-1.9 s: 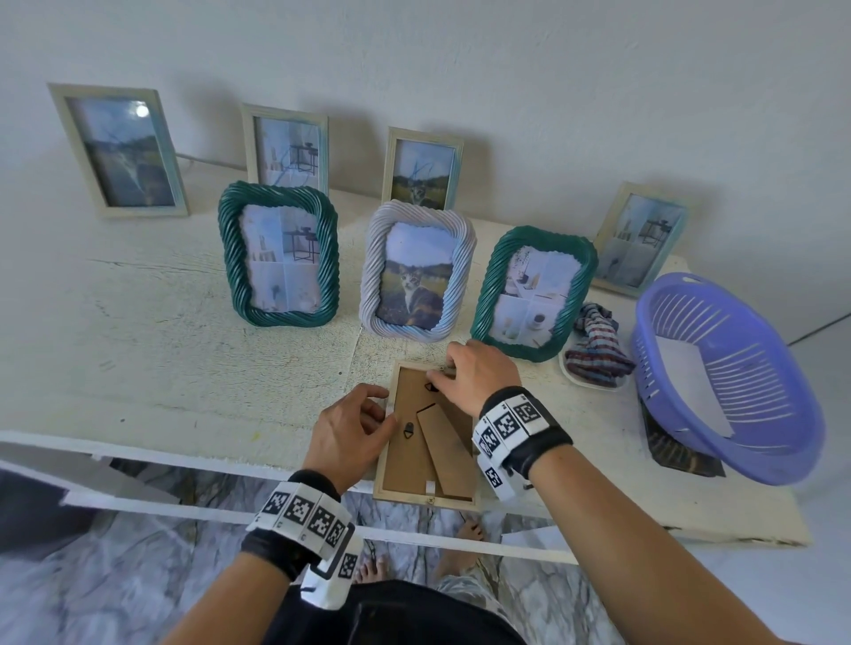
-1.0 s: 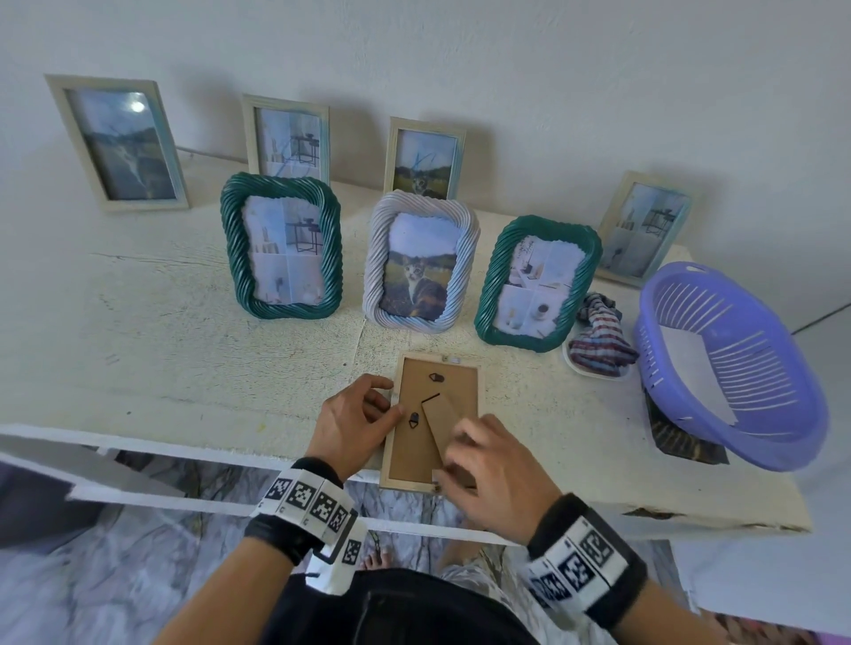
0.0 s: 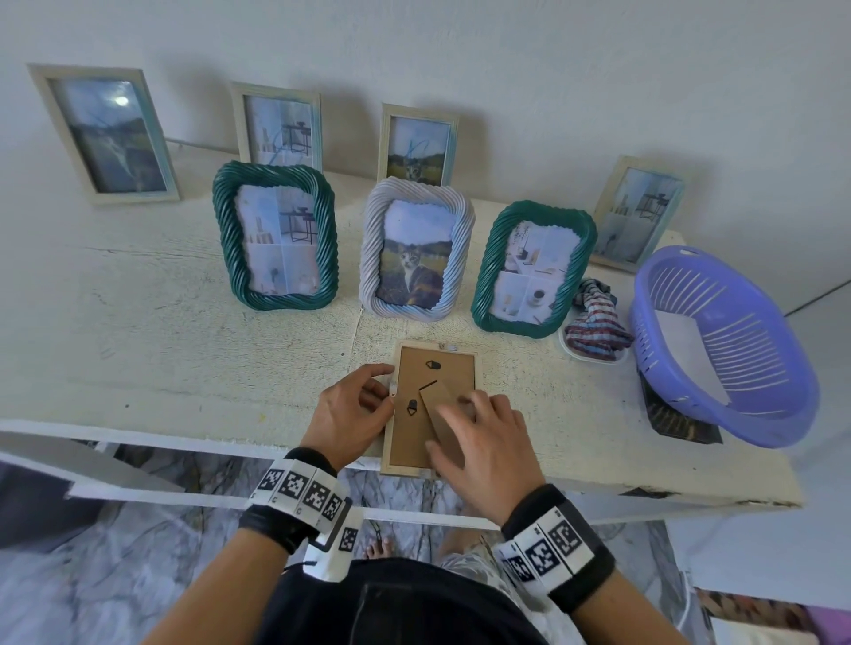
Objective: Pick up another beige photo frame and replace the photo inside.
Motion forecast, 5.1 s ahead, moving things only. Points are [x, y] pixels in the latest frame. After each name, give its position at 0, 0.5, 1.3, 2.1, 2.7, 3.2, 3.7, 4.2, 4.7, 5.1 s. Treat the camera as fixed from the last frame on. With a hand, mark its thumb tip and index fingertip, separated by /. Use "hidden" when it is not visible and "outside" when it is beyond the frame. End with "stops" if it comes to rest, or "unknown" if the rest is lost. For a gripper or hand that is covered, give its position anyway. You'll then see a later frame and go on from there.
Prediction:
brown backing board with stand: [433, 410] [473, 399] [530, 415] stops
still-life collage photo: hidden [414, 407] [430, 405] [437, 395] [462, 368] [576, 431] [694, 486] [703, 424] [681, 429] [681, 429]
purple plastic basket: [725, 346] [725, 346] [725, 346] [725, 346] [725, 346] [725, 346] [745, 350] [775, 344] [773, 360] [779, 360]
left hand: [395, 395]/[396, 368] [388, 397]/[394, 370] [389, 396]/[394, 370] [414, 380]/[400, 351] [450, 339]/[478, 357] [538, 385]/[537, 360] [691, 402]/[689, 372] [715, 388]/[706, 364] [715, 422]/[697, 389] [736, 421]/[701, 390]
right hand: [431, 444]/[440, 419] [465, 415]/[474, 389] [403, 455]/[428, 361] [418, 425]/[442, 347] [509, 367]/[515, 325] [625, 471]/[617, 467] [746, 529]/[735, 527] [745, 423]/[737, 431] [849, 403]/[839, 410] [705, 319]/[702, 299]

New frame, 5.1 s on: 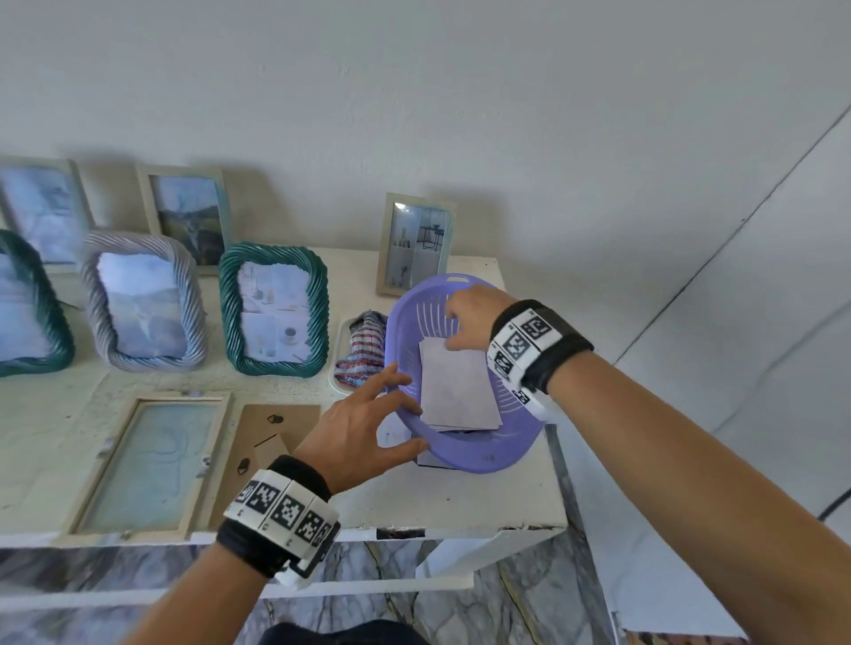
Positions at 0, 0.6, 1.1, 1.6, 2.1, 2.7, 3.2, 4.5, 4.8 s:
brown backing board with stand: [263, 456] [263, 456] [263, 456] [263, 456] [263, 456] [263, 456] [262, 450] [129, 465] [133, 465]
cat photo with white back: [457, 384] [458, 378] [333, 323] [174, 438] [161, 459] [150, 464] [150, 464] hidden hidden
purple plastic basket: [465, 374] [457, 373] [407, 369] stops
left hand: [426, 442]/[418, 413] [423, 436]/[420, 410] [262, 348]/[266, 322] [114, 437]/[114, 431] [96, 459]/[103, 435] [99, 462]/[103, 436] [98, 463]/[103, 438] [100, 463]/[106, 438] [91, 462]/[100, 441]
right hand: [444, 339]/[452, 320] [449, 332]/[443, 313] [347, 260]/[325, 246] [203, 443]/[207, 435] [188, 449]/[194, 436] [182, 453]/[203, 431] [259, 466]/[298, 445] [193, 470]/[198, 460] [194, 461]/[207, 457]

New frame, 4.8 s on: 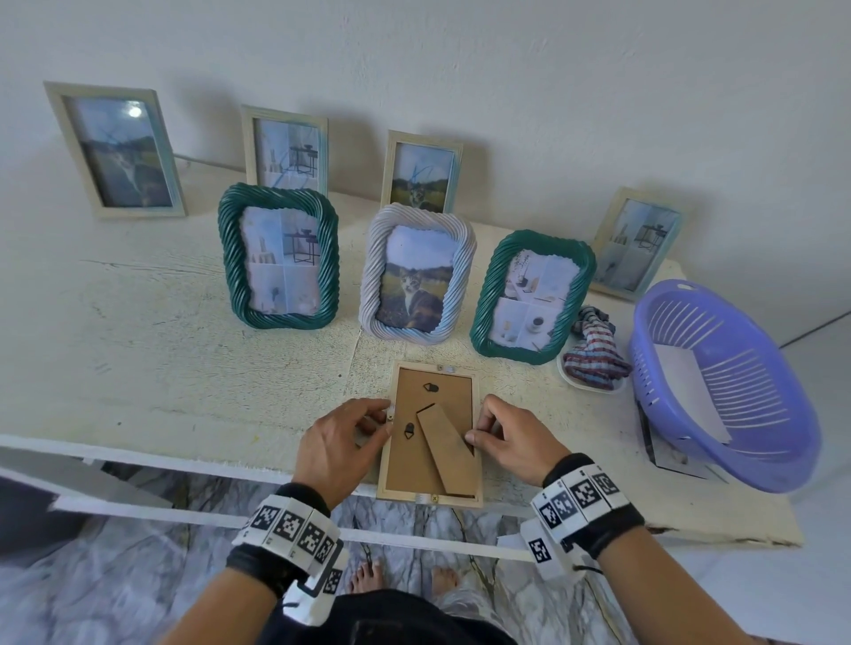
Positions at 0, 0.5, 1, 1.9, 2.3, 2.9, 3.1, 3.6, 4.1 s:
beige photo frame: [432, 435] [432, 435] [432, 435] [431, 434] [430, 434] [430, 434] [430, 435] [483, 423] [512, 430]
left hand: [392, 425]/[389, 405] [394, 421]/[402, 414] [392, 423]/[397, 399] [392, 421]/[397, 398] [393, 421]/[396, 398] [392, 422]/[394, 395] [394, 420]/[389, 379] [445, 364]/[461, 349] [459, 384]/[450, 363]
right hand: [466, 435]/[484, 433] [466, 433]/[484, 435] [463, 405]/[468, 388] [465, 409]/[439, 379] [417, 496]/[448, 389] [423, 475]/[449, 399] [436, 452]/[458, 392] [512, 400]/[501, 373] [557, 417]/[550, 390]

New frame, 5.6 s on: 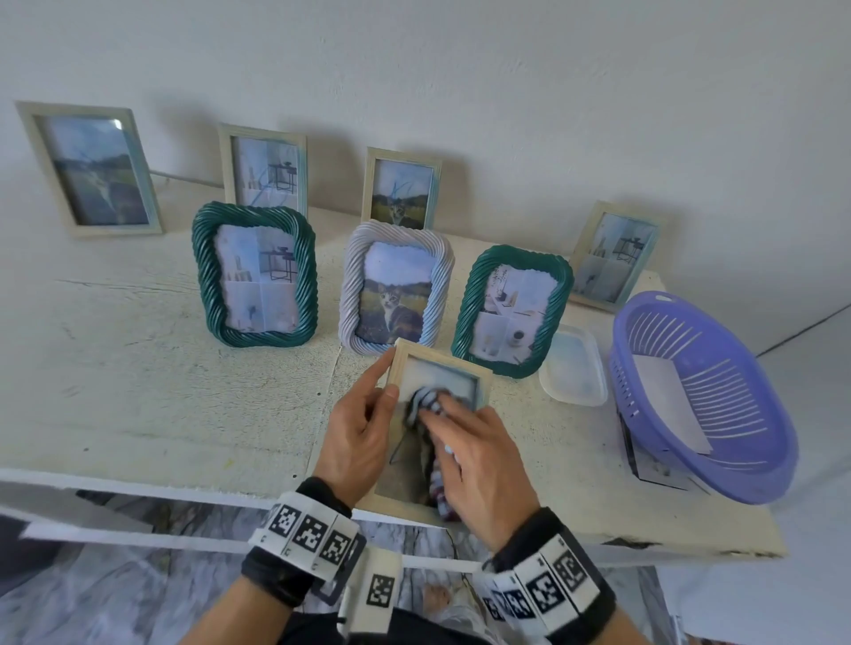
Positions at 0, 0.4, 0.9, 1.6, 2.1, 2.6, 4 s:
beige photo frame: [428, 434] [416, 432] [422, 430] [409, 426] [414, 429] [416, 432] [408, 427]
cat photo with white back: [423, 431] [411, 431] [415, 431] [405, 426] [412, 432] [418, 414] [408, 428]
striped cloth: [433, 432] [421, 433] [431, 425] [410, 432] [429, 405] [399, 463] [438, 390]
left hand: [391, 385]/[393, 346] [382, 382]/[386, 341] [384, 383]/[387, 343] [368, 380]/[369, 339] [378, 374]/[379, 338] [378, 378]/[379, 341] [372, 371]/[373, 335]
right hand: [438, 449]/[422, 417] [444, 455]/[411, 429] [459, 457]/[420, 435] [440, 467]/[405, 435] [458, 438]/[417, 407] [427, 493]/[390, 488] [462, 419]/[430, 398]

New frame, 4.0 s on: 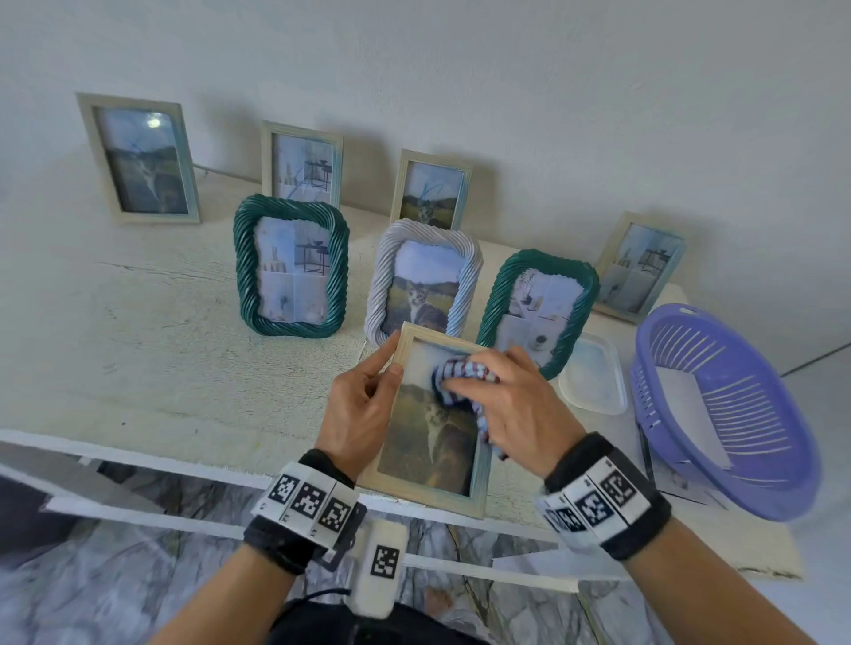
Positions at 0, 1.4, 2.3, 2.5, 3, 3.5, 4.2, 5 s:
beige photo frame: [433, 420] [431, 425] [424, 409] [418, 407] [416, 408] [455, 398] [449, 396] [507, 403]
cat photo with white back: [433, 422] [431, 420] [423, 410] [418, 408] [416, 409] [454, 399] [475, 402] [505, 406]
striped cloth: [465, 386] [430, 468] [540, 472] [597, 410] [590, 351] [598, 372] stops
left hand: [401, 364]/[403, 329] [389, 373]/[393, 338] [382, 366]/[382, 330] [378, 362]/[379, 326] [376, 366]/[377, 330] [410, 357]/[411, 342] [459, 384]/[470, 395] [442, 306]/[486, 345]
right hand: [485, 417]/[455, 394] [457, 487]/[424, 493] [545, 446]/[511, 445] [599, 397]/[580, 381] [580, 370]/[578, 350] [506, 396]/[477, 395] [466, 428]/[469, 397] [556, 375]/[509, 397]

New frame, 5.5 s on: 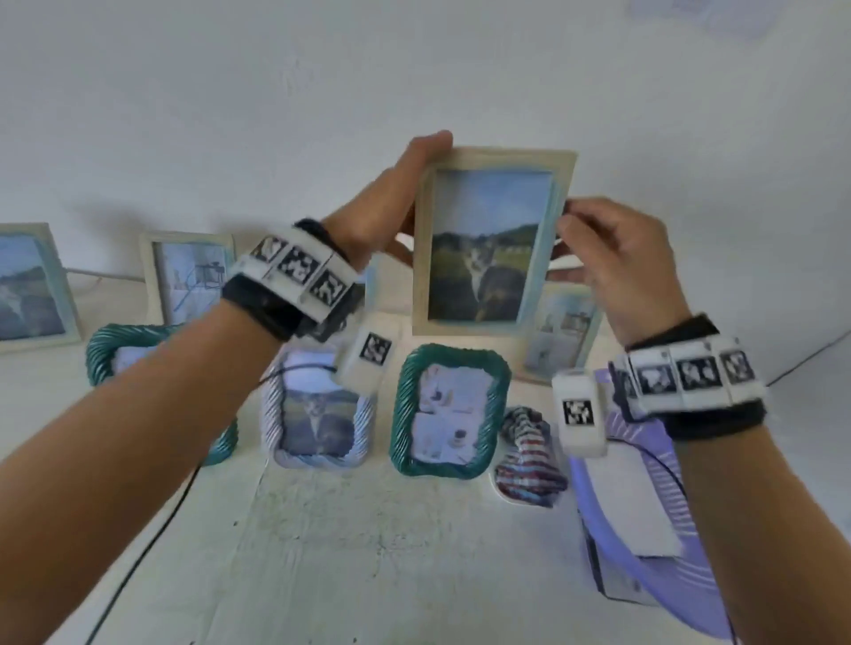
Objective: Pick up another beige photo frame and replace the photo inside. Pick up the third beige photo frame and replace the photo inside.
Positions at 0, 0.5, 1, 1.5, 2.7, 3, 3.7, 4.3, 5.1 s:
beige photo frame: [488, 243] [471, 285] [457, 312] [452, 317] stops
cat photo with white back: [485, 246] [468, 287] [455, 315] stops
beige photo frame: [362, 282] [362, 282] [362, 282] [362, 282] [375, 211] [367, 493] [335, 582] stops
left hand: [442, 134]/[470, 204] [447, 231]/[448, 265] [435, 267]/[436, 297] [421, 212]/[416, 221] [303, 101]/[325, 112] [317, 379]/[333, 372] [354, 628]/[316, 492] [284, 587]/[279, 569] [292, 566]/[282, 557]
right hand: [561, 225]/[546, 213] [510, 272]/[494, 273] [488, 296]/[482, 297] [505, 244]/[501, 246] [424, 172]/[421, 209] [422, 451]/[411, 428] [379, 541]/[349, 536] [377, 582]/[373, 558] [387, 602]/[380, 574]

